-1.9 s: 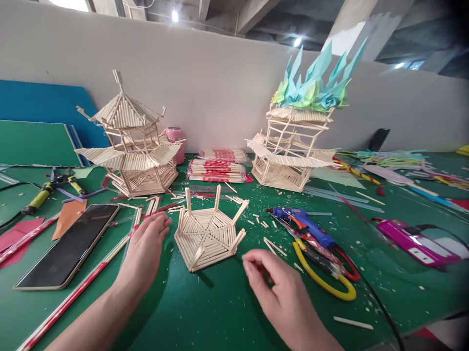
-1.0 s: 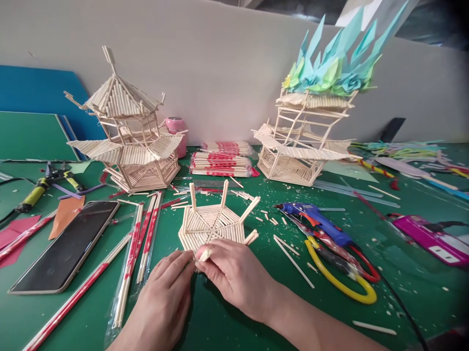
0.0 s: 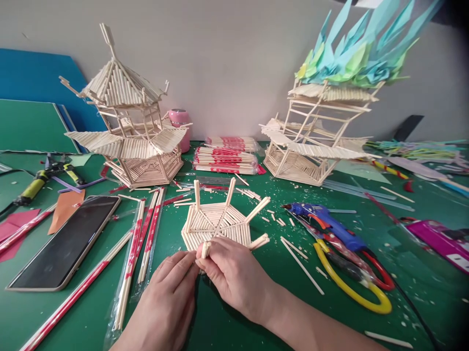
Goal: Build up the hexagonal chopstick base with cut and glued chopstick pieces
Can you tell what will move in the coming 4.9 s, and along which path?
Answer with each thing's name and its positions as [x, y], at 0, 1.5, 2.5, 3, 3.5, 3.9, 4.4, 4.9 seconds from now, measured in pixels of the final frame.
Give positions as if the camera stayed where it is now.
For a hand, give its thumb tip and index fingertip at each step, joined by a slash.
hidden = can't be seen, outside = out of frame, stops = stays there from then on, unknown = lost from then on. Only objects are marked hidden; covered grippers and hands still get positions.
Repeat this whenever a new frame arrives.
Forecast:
left hand: [188, 287]/[208, 260] [192, 223]/[192, 232] stops

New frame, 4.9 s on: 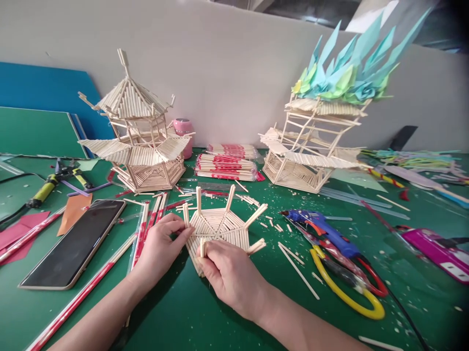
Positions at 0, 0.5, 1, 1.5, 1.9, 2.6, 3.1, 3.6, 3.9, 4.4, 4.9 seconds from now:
left hand: [193, 227]/[192, 238] [193, 227]/[192, 237] [192, 227]/[190, 240] [191, 226]/[191, 239] [192, 227]/[192, 236] [178, 267]/[182, 256] [205, 273]/[207, 263] [198, 261]/[204, 260] [197, 258]/[203, 261] [197, 260]/[202, 263] [200, 255]/[203, 265]
right hand: [200, 256]/[204, 273] [201, 256]/[205, 273] [202, 255]/[203, 273] [202, 255]/[203, 272] [204, 259]/[203, 273] [270, 294]/[258, 278] [249, 257]/[244, 262] [243, 258]/[240, 273] [243, 256]/[241, 272] [242, 257]/[240, 269] [243, 255]/[242, 273]

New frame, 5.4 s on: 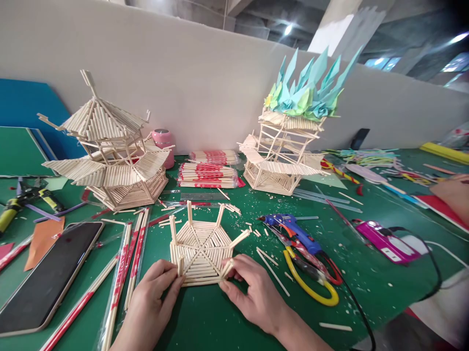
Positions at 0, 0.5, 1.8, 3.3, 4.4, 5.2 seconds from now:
right hand: [226, 278]/[224, 275] [236, 242]/[229, 248] [233, 243]/[230, 252] [233, 242]/[230, 252] [222, 272]/[221, 287] [228, 274]/[224, 277]

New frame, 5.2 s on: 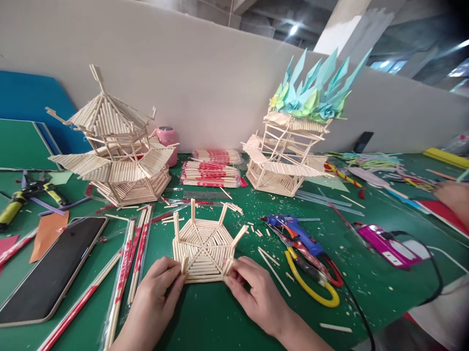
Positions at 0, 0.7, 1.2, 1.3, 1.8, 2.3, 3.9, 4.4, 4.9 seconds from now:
left hand: [183, 272]/[187, 279] [183, 271]/[188, 278] [182, 273]/[188, 279] [183, 273]/[189, 278] [155, 268]/[158, 261] [133, 222]/[132, 225] unknown
right hand: [232, 273]/[227, 275] [236, 241]/[229, 246] [235, 241]/[229, 246] [235, 242]/[230, 247] [264, 272]/[259, 267] [260, 275]/[253, 276] [252, 270]/[246, 274] stops

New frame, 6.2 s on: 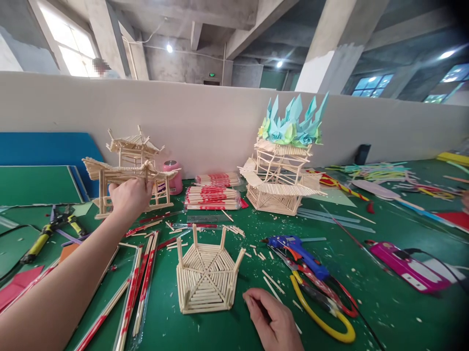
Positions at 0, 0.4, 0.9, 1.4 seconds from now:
left hand: [153, 182]/[145, 191] [150, 182]/[143, 189] [153, 180]/[142, 191] [152, 251]/[159, 235]
right hand: [249, 298]/[245, 303] [249, 297]/[244, 301] [249, 299]/[244, 302] [259, 296]/[260, 323]

